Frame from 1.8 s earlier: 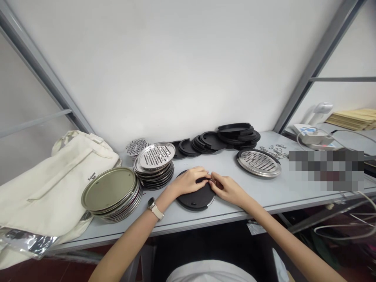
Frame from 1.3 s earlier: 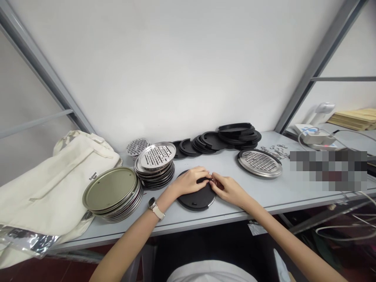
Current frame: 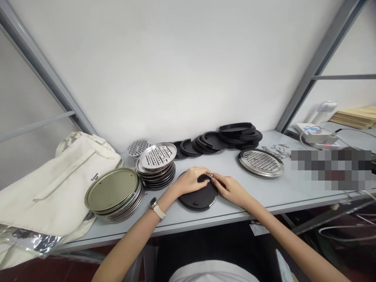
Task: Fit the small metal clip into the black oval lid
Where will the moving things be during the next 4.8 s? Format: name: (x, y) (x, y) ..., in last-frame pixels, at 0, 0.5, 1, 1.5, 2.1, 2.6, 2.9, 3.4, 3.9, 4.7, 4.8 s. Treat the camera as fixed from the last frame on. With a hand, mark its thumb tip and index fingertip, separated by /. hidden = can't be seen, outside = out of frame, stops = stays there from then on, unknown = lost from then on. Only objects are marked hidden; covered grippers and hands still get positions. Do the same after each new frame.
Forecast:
right hand: (213, 180)/(210, 183) (214, 181)/(210, 184) (214, 181)/(210, 183) (214, 181)/(212, 184) (214, 182)/(211, 183) (214, 182)/(212, 184) (214, 182)/(212, 185) (214, 182)/(212, 183) (214, 183)/(218, 189) (214, 178)/(214, 183) (214, 179)/(214, 183)

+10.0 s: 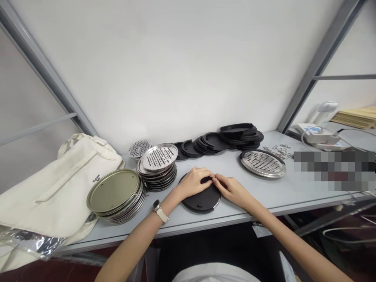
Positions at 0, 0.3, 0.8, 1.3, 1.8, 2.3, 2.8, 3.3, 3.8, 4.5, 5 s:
left hand: (212, 181)/(215, 180) (212, 182)/(216, 179) (212, 181)/(216, 180) (212, 181)/(216, 176) (211, 181)/(215, 176) (211, 181)/(216, 176) (211, 181)/(217, 176) (212, 181)/(217, 175) (212, 181)/(215, 175) (208, 174)/(213, 175) (211, 176)/(215, 175)
right hand: (214, 180)/(214, 185) (213, 183)/(215, 186) (215, 180)/(212, 183) (216, 179)/(212, 183) (216, 179)/(213, 184) (216, 179)/(215, 186) (217, 179)/(218, 185) (218, 177)/(220, 183) (215, 179)/(210, 178) (215, 179)/(218, 185) (215, 181)/(215, 178)

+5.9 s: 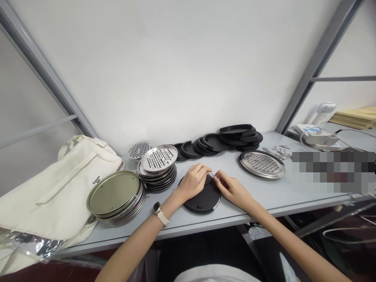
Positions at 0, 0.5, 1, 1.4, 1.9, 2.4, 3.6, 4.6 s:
left hand: (206, 174)/(212, 173) (202, 172)/(206, 173) (211, 183)/(210, 176) stops

